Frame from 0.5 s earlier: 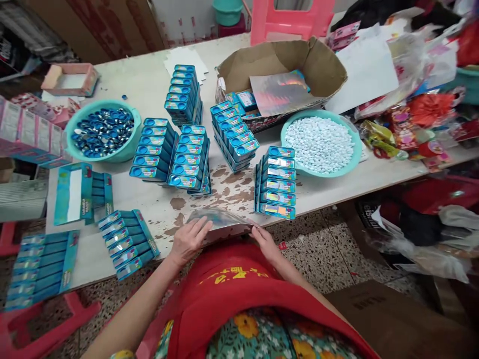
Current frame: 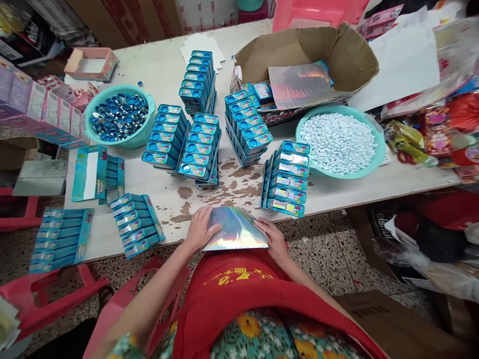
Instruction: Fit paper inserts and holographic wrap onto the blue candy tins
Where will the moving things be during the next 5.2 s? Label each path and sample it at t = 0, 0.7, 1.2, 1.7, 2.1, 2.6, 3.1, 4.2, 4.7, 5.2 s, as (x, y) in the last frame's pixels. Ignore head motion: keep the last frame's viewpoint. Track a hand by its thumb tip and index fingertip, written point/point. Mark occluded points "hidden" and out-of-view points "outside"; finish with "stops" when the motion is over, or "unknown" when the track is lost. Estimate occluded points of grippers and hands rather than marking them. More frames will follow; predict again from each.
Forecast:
holographic sheet with striped backing: (234, 229) (252, 235) (259, 234) (261, 236) (250, 240) (233, 245) (251, 248) (267, 246) (249, 240) (220, 224)
left hand: (222, 226)/(217, 207) (249, 207)/(250, 207) (252, 209)/(251, 202) (267, 220)/(267, 223) (213, 219)/(212, 215) (202, 237)/(193, 218) (220, 254)/(217, 234) (245, 235)/(242, 227) (224, 231)/(221, 235) (191, 217)/(188, 220)
right hand: (261, 229)/(255, 222) (278, 229)/(271, 222) (281, 229)/(277, 236) (276, 243)/(269, 240) (270, 243)/(266, 246) (267, 242)/(270, 235) (287, 247)/(292, 239) (295, 246)/(292, 248) (275, 233)/(270, 235) (248, 213)/(248, 218)

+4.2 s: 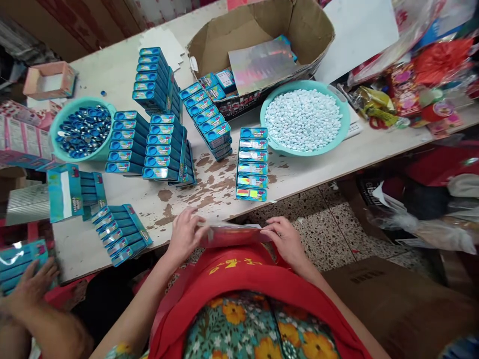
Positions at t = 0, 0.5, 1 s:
holographic sheet with striped backing: (235, 234) (224, 231) (197, 221)
left hand: (213, 228)/(212, 221) (199, 227)/(199, 231) (168, 219)/(168, 222)
right hand: (261, 230)/(261, 232) (246, 221)/(244, 223) (221, 206)/(224, 211)

